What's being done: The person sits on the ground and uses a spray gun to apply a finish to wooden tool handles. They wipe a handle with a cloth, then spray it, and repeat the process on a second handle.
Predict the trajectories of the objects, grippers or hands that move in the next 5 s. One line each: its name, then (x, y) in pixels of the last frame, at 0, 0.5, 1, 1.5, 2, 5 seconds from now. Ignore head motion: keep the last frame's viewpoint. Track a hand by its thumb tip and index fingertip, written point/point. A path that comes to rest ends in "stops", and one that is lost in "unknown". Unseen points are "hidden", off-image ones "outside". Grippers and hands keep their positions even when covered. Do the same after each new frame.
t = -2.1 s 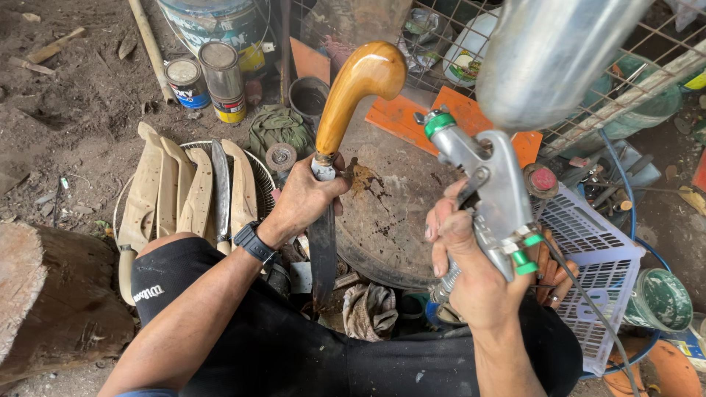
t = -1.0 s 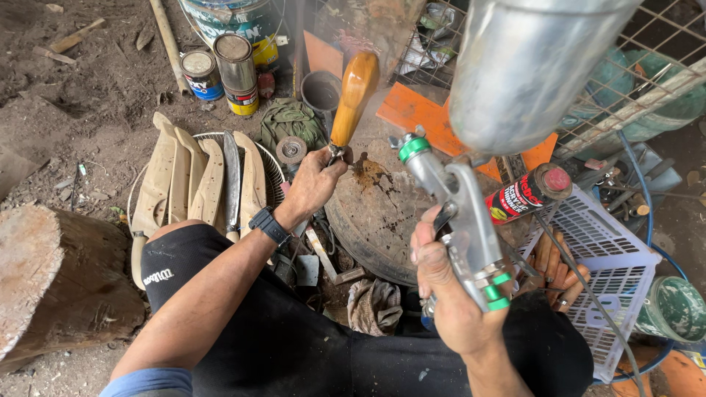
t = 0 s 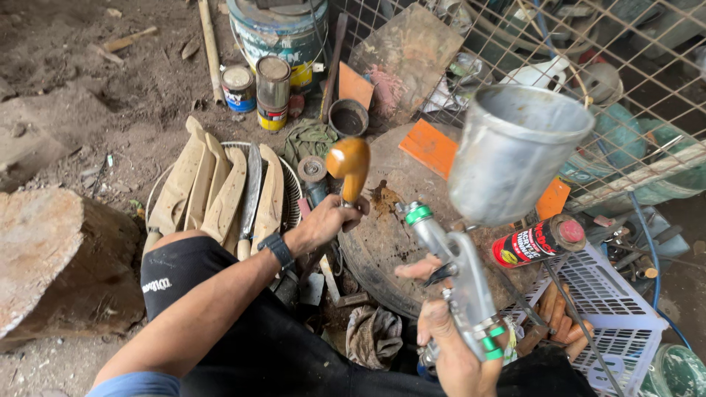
machete with glossy varnished wooden handle: (347, 196) (347, 197) (348, 195) (342, 190) (342, 189) outside
silver spray gun with metal cup and green knobs: (463, 262) (476, 229) (449, 240) (429, 258) (420, 261) (419, 264)
left hand: (360, 215)/(367, 216) (368, 219)/(371, 211) (365, 219)/(368, 212) (365, 214)/(367, 213) (367, 214)/(372, 211) outside
right hand: (439, 300)/(436, 267) (442, 276)/(444, 232) (422, 281)/(420, 257) (408, 293)/(409, 261) (400, 298)/(399, 269) (413, 251)/(401, 235)

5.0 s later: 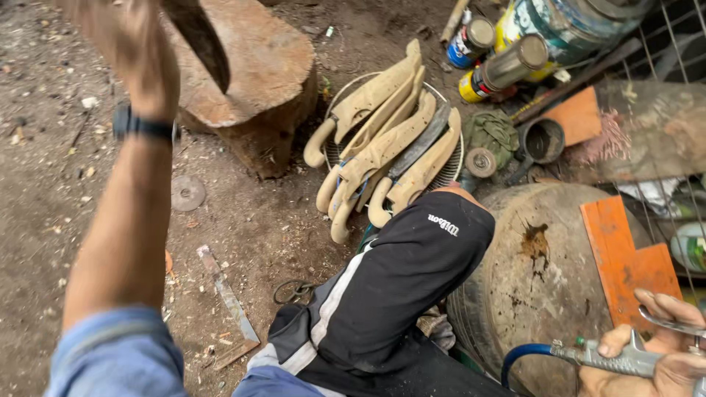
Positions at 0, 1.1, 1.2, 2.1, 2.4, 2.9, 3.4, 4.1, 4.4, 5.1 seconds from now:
machete with glossy varnished wooden handle: (190, 22) hidden hidden (284, 85) hidden hidden hidden hidden hidden hidden
silver spray gun with metal cup and green knobs: (667, 362) outside outside outside outside outside outside outside (505, 388) (507, 392)
carved pale wooden sheath with blue string: (386, 146) (385, 115) (389, 104) (421, 122) (444, 138) (527, 281) (541, 295) (607, 335) stops
left hand: (152, 9)/outside (383, 157)/(371, 131) (394, 142)/(389, 120) (429, 119)/(434, 122) (517, 117)/(511, 144) (528, 308)/(513, 277) (517, 308)/(514, 274) outside/(609, 384) outside/(530, 360) outside/(534, 370)
right hand: (684, 351)/(656, 318) outside outside outside outside outside outside outside (453, 393)/(505, 386) (449, 391)/(487, 387)

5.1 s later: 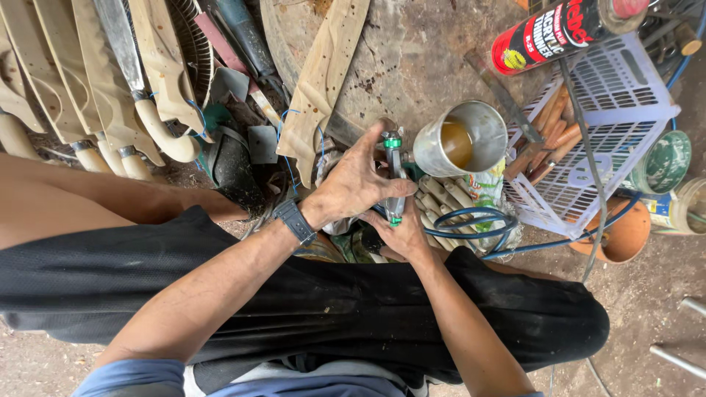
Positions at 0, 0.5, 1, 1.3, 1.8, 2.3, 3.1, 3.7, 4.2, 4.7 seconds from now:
silver spray gun with metal cup and green knobs: (396, 171) (424, 171) (459, 171) (509, 167) (591, 133) (660, 106) (601, 105) (586, 187) (551, 176) (564, 179)
carved pale wooden sheath with blue string: (328, 61) (328, 61) (328, 61) (328, 61) (359, 27) outside outside (363, 6) (362, 25) (362, 25)
left hand: (412, 192)/(396, 131) (443, 188)/(425, 118) (490, 185)/(469, 106) (530, 149)/(492, 42) (340, 88)/(334, 64) outside outside (344, 63)/(339, 44) (507, 148)/(499, 116) (604, 197)/(595, 125)
right hand: (362, 216)/(390, 175) (397, 217)/(416, 172) (405, 210)/(443, 175) (460, 176)/(472, 162) (532, 160)/(545, 106) (585, 151)/(590, 75) (527, 154)/(509, 118) (547, 187)/(557, 183) (521, 179)/(527, 177) (503, 179)/(551, 189)

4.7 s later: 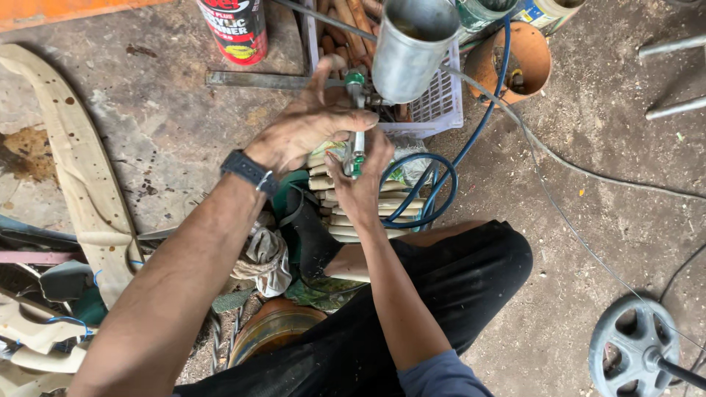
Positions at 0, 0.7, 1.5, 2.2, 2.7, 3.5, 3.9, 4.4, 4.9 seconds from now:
silver spray gun with metal cup and green knobs: (360, 119) (382, 93) (366, 96) (371, 100) (364, 106) (371, 105) (372, 100) (343, 118) (329, 138)
dirty whitish striped rag: (265, 259) (265, 259) (265, 259) (265, 259) (265, 259) (265, 259) (265, 259) (265, 259) (234, 263)
left hand: (373, 123)/(336, 56) (406, 102)/(384, 51) (395, 100)/(364, 52) (391, 114)/(388, 95) (377, 118)/(378, 85) (381, 126)/(383, 94) (383, 122)/(384, 93) (356, 114)/(340, 73) (70, 249)/(59, 248)
right hand: (327, 158)/(372, 128) (348, 147)/(352, 146) (342, 154)/(350, 155) (344, 158)/(350, 161) (342, 161)/(346, 164) (345, 158)/(351, 151) (351, 159)/(348, 151) (344, 183)/(371, 161) (261, 269)/(250, 225)

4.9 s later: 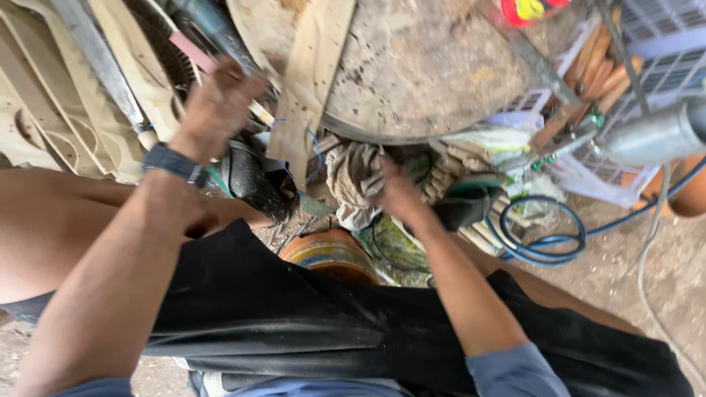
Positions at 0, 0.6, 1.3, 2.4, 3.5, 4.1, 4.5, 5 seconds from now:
carved pale wooden sheath with blue string: (316, 61) (323, 29) (319, 51) outside outside outside outside outside
dirty whitish striped rag: (355, 180) (391, 186) outside outside (328, 103) (298, 119) (390, 115) (420, 118)
left hand: (274, 79)/(249, 64) (291, 97)/(297, 69) (223, 116)/(310, 119) (135, 39)/(303, 70) outside outside outside outside
right hand: (367, 200)/(383, 154) (394, 188)/(386, 167) outside unknown

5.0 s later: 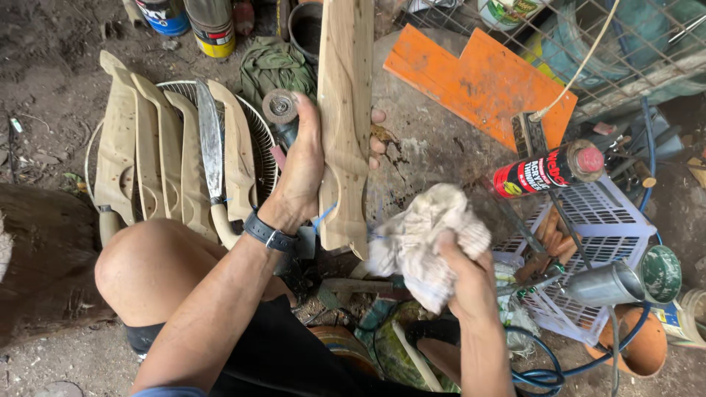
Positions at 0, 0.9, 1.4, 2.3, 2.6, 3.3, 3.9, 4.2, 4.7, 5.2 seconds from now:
carved pale wooden sheath with blue string: (346, 94) (324, 74) (354, 100) (398, 177) (356, 106) (327, 96) (289, 78) (321, 76) (354, 87) (325, 117)
dirty whitish striped rag: (428, 243) (369, 243) (411, 160) (473, 99) (372, 247) (382, 245) (363, 228) (353, 265) (395, 249) (350, 233)
left hand: (296, 98)/(369, 105) (329, 124)/(345, 117) (347, 134)/(366, 128) (391, 211)/(374, 159) (340, 122)/(345, 97) (328, 103)/(345, 114) (258, 93)/(318, 96) (334, 128)/(319, 100) (321, 123)/(339, 107) (312, 115)/(339, 130)
right hand: (432, 238)/(424, 223) (359, 240)/(350, 239) (352, 226)/(373, 179) (477, 91)/(484, 60) (358, 242)/(353, 230) (354, 236)/(361, 217) (332, 242)/(359, 207) (362, 253)/(363, 248) (380, 264)/(376, 230) (327, 261)/(329, 234)

